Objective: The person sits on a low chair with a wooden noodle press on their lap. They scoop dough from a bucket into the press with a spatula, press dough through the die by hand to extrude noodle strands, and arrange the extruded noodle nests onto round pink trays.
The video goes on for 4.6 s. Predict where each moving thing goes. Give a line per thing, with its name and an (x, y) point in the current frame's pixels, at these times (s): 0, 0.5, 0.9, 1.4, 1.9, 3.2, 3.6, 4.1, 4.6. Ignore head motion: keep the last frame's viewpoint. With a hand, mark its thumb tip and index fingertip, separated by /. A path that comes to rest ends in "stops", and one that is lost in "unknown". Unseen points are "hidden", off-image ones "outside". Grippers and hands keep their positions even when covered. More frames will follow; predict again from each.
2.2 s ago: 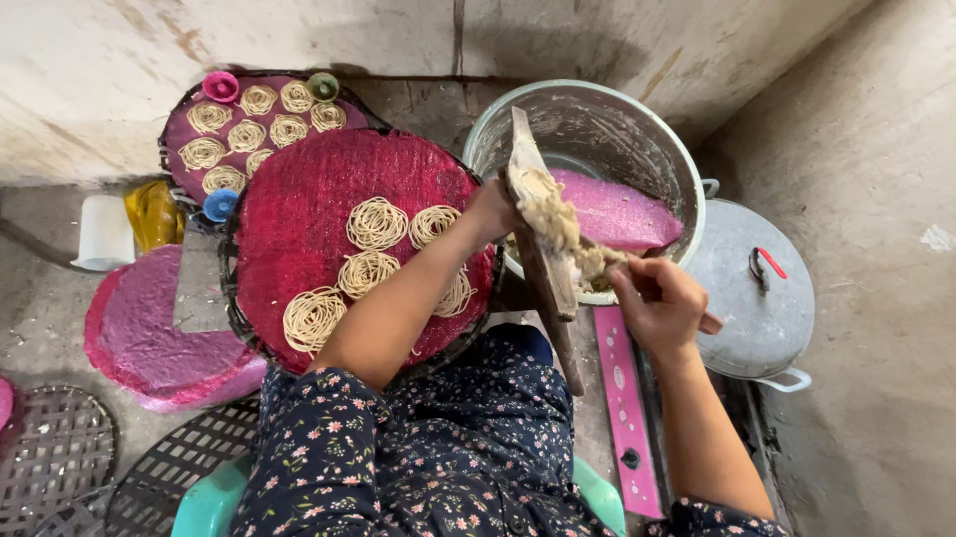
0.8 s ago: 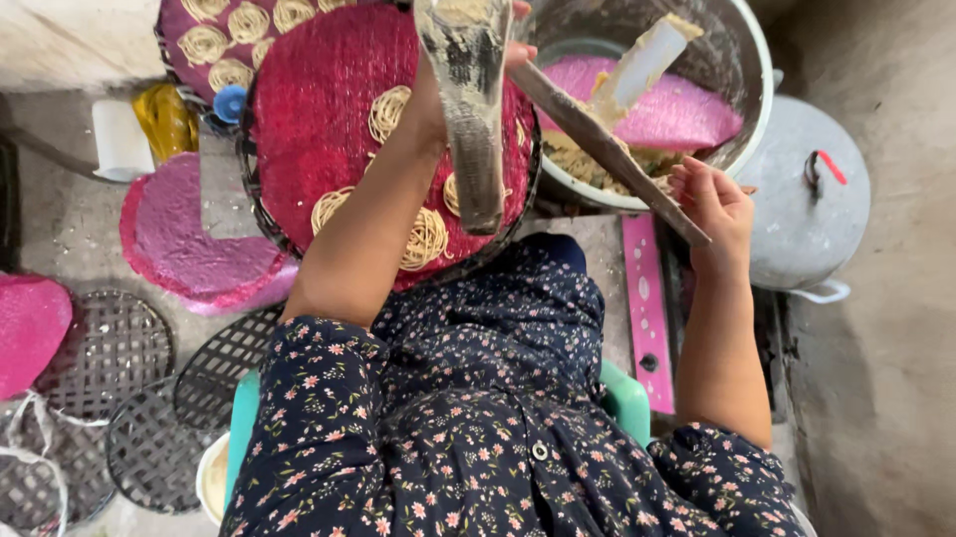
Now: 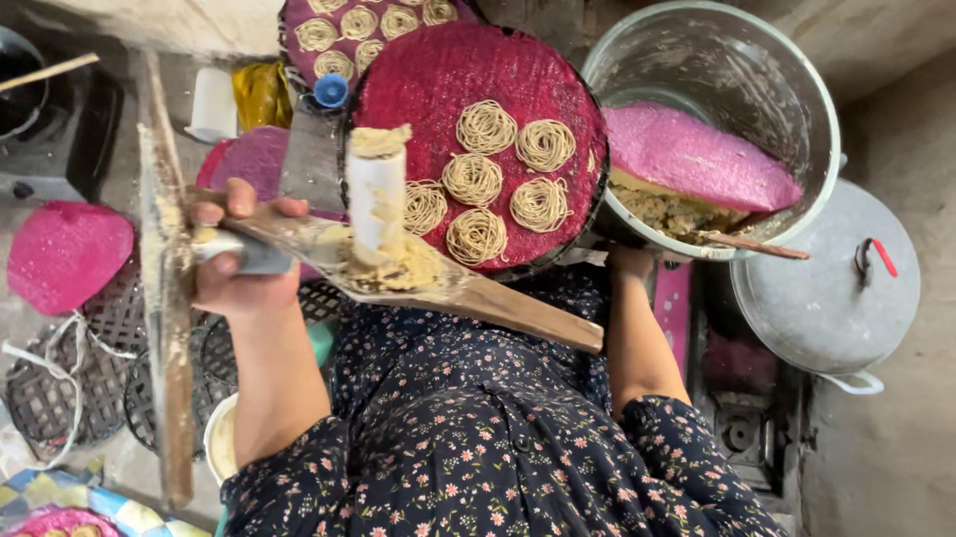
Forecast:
wooden press half with metal barrel: (170, 251) (11, 280) (7, 281) (28, 298) (116, 181) (423, 177) (442, 182) (454, 172) (497, 129)
wooden press half with white plunger: (391, 268) (253, 291) (244, 314) (254, 316) (362, 262) (548, 121) (495, 125) (510, 151) (563, 79)
round tray with crimson mesh liner: (475, 149) (475, 149) (477, 153) (498, 176) (465, 155) stops
left hand: (234, 260)/(212, 226) (72, 292)/(24, 255) (78, 308)/(33, 273) (86, 319)/(40, 277) (205, 213)/(167, 168) (440, 200)/(430, 162) (453, 210)/(452, 179) (451, 198)/(460, 129) outside
right hand: (596, 231)/(625, 241) (678, 239)/(695, 221) (560, 265)/(584, 235) (613, 222)/(622, 180) (523, 232)/(467, 184) (528, 173)/(554, 88) (497, 256)/(530, 124) (565, 259)/(499, 223) (656, 169)/(572, 169)

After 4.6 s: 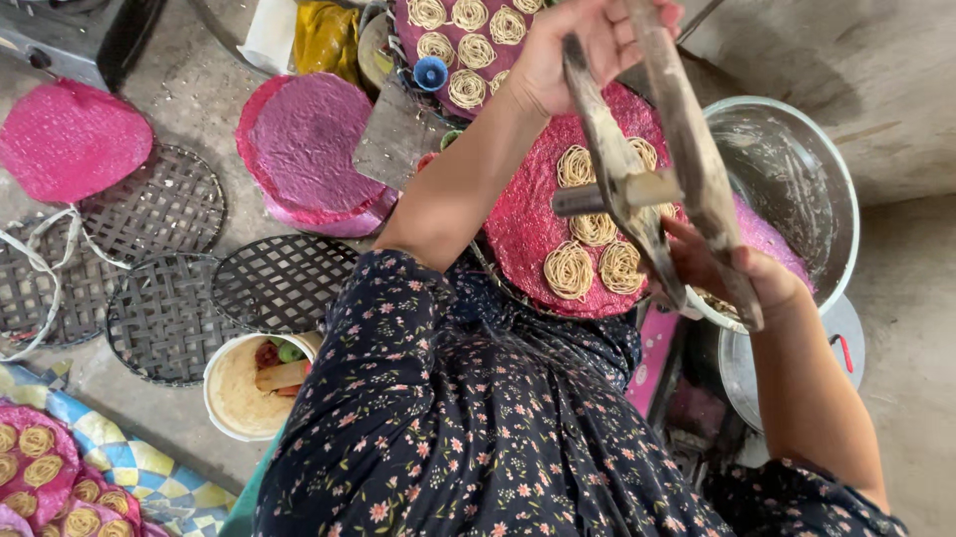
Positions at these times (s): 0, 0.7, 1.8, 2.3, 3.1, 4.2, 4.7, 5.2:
wooden press half with metal barrel: (621, 186) (588, 170) (573, 185) (618, 164) (544, 223) (550, 243) (586, 222) (546, 155)
wooden press half with white plunger: (699, 167) (638, 152) (625, 197) (668, 177) (596, 237) (596, 256) (624, 222) (583, 145)
right hand: (746, 263)/(654, 228) (679, 247)/(649, 227) (652, 285)/(636, 257) (671, 269)/(660, 256) (636, 310)/(617, 294) (640, 344)/(627, 309) (655, 318)/(642, 296) (630, 205)/(601, 224)

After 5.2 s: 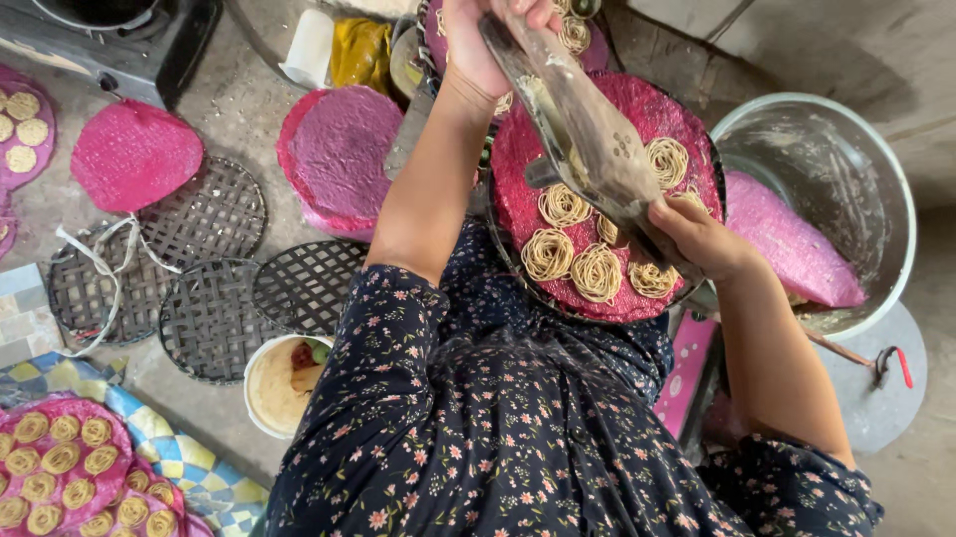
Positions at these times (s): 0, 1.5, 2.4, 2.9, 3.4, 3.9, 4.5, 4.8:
wooden press half with metal barrel: (568, 157) (553, 158) (597, 129) (445, 196) (396, 203) (412, 222) (387, 236) (408, 234)
wooden press half with white plunger: (605, 146) (584, 148) (633, 113) (437, 183) (374, 190) (388, 197) (365, 222) (379, 214)
left hand: outside (464, 11)/(527, 18) (538, 124)/(527, 78) (477, 189)/(469, 159) (432, 166)/(423, 137) (434, 178)/(424, 145) (410, 209)/(402, 173) (426, 206)/(417, 169)
right hand: (655, 205)/(625, 225) (628, 201)/(620, 201) (655, 188)/(638, 184) (714, 283)/(754, 265) (688, 303)/(671, 281) (731, 217)/(715, 218) (742, 272)/(787, 258) (721, 328)/(704, 313)

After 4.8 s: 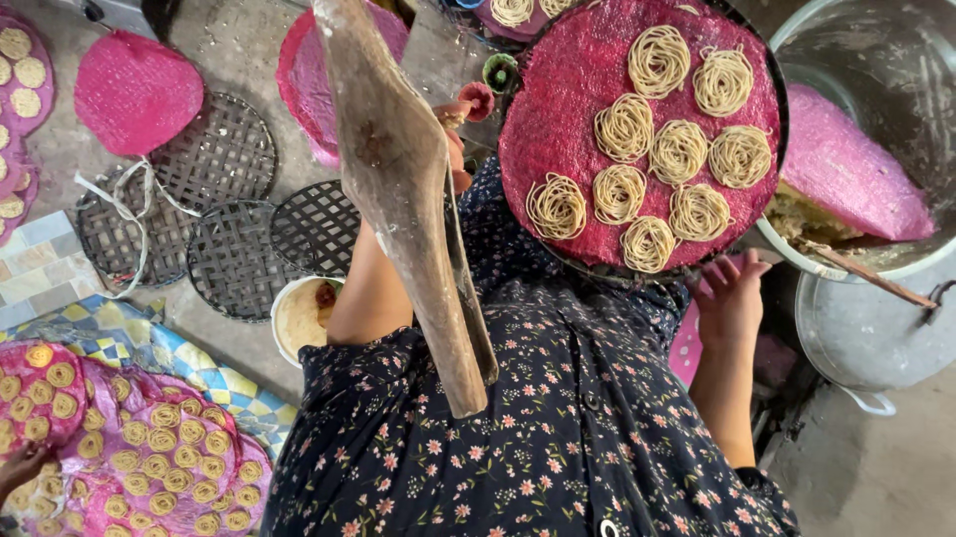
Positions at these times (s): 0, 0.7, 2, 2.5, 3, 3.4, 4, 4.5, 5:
wooden press half with metal barrel: (421, 172) (434, 189) (627, 150) (590, 169) (635, 197) (648, 187) (490, 161) (448, 153) (453, 148)
wooden press half with white plunger: (388, 149) (403, 171) (666, 133) (624, 161) (675, 194) (682, 181) (498, 147) (442, 137) (444, 133)
round tray with crimson mesh liner: (641, 137) (637, 128) (643, 117) stops
loosely coiled noodle nest: (556, 206) (556, 206) (556, 206) (556, 206) (556, 206) (556, 206) (556, 206) (550, 194) (582, 182)
left hand: (440, 138)/(429, 92) (442, 164)/(433, 115) unknown
right hand: (768, 268)/(749, 250) (764, 217)/(733, 203) (716, 217)/(689, 209) (677, 233)/(665, 241) (720, 278)/(691, 266) (719, 272)/(690, 251) (576, 216)/(603, 160) (540, 218)/(561, 189) (600, 184)/(598, 165)

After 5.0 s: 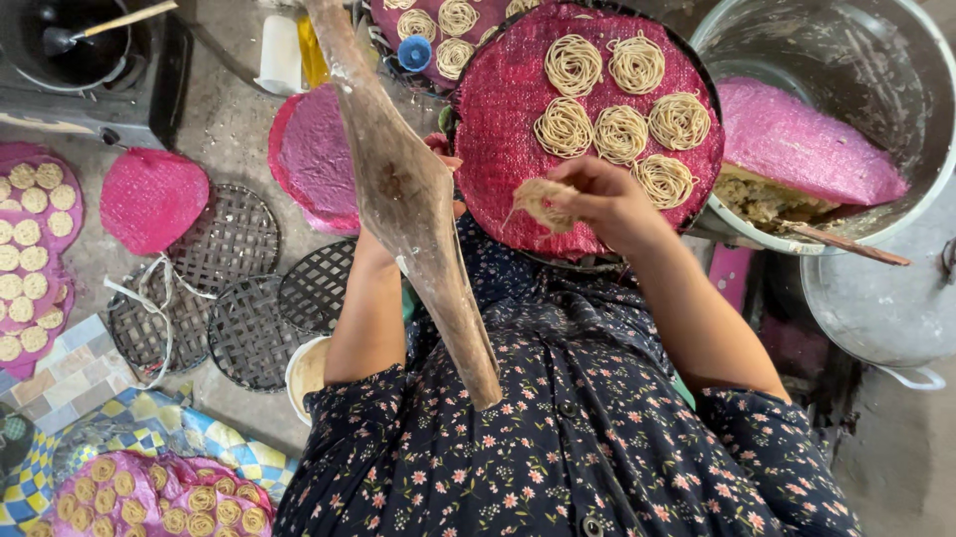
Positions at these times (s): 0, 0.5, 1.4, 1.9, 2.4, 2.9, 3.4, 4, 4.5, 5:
wooden press half with metal barrel: (411, 194) (469, 200) (492, 205) (489, 205) (486, 204) (564, 179) (773, 196) (767, 125) (731, 71) (756, 139)
wooden press half with white plunger: (400, 182) (460, 187) (486, 196) (483, 196) (482, 196) (578, 173) (907, 170) (951, 197) (876, 167) (808, 196)
wooden-handled spatula: (834, 240) (834, 240) (834, 240) (834, 240) (834, 240) (834, 240) (834, 240) (834, 240) (829, 266) (819, 257)
loosely coiled noodle nest: (544, 203) (712, 186) (716, 161) hidden hidden hidden hidden hidden hidden hidden
left hand: (435, 178)/(441, 141) (488, 192)/(500, 160) (520, 214)/(523, 169) (510, 206)/(516, 173) (510, 218)/(515, 171) (579, 208)/(573, 176) (757, 210)/(735, 183) (803, 179)/(842, 122) (778, 114)/(799, 61) (771, 192)/(801, 126)
right hand: (562, 201)/(556, 185) (799, 163)/(800, 152) (722, 164)/(729, 144) (688, 178)/(697, 156) (719, 203)/(731, 184) (781, 183)/(789, 157) (840, 197)/(892, 148) outside (806, 252)/(813, 252) (807, 256)/(802, 255)

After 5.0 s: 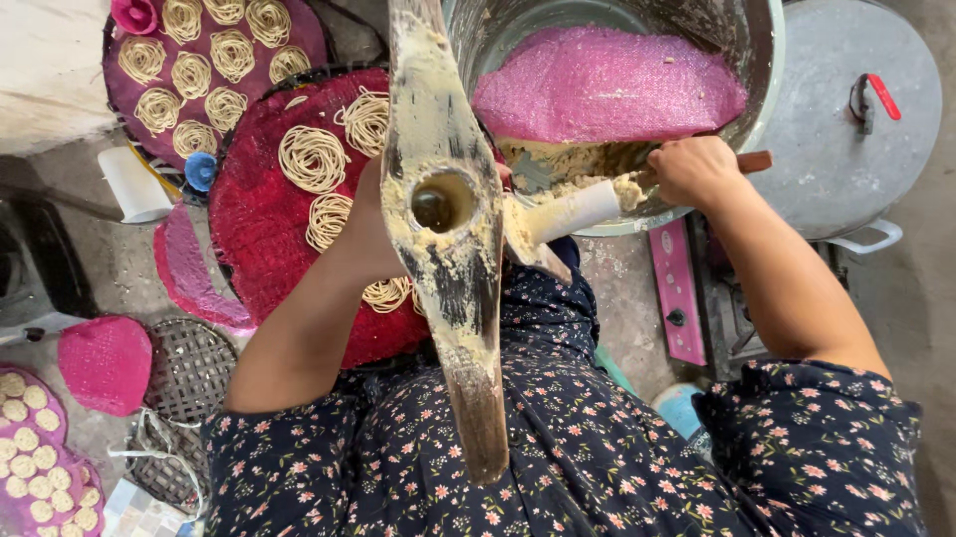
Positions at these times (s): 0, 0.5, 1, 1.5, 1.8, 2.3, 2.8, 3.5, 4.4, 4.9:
wooden press half with metal barrel: (441, 201) (435, 215) (425, 225) (565, 146) (586, 119) (573, 95) (583, 84) (564, 72) (564, 55) (562, 67)
wooden press half with white plunger: (520, 231) (525, 238) (511, 257) (532, 235) (537, 217) (557, 220) (557, 194) (547, 187) (562, 176) (559, 182)
wooden-handled spatula: (680, 170) (656, 187) (668, 188) (796, 119) (797, 62) (805, 72) (810, 55) (834, 41) (761, 101) (696, 161)
left hand: (481, 245)/(481, 164) (479, 256)/(476, 183) (473, 267)/(468, 189) (541, 174)/(542, 153) (557, 147)/(563, 124) (559, 128)/(556, 119) (562, 112)/(552, 103) (549, 102)/(547, 89) (550, 84)/(548, 77) (554, 92)/(548, 95)
right hand: (670, 173)/(668, 170) (629, 190)/(628, 187) (654, 193)/(668, 181) (816, 145)/(796, 125) (811, 82)/(805, 43) (737, 89)/(760, 64) (807, 67)/(852, 30) (805, 53)/(862, 21) (760, 121)/(774, 105) (707, 172)/(712, 163)

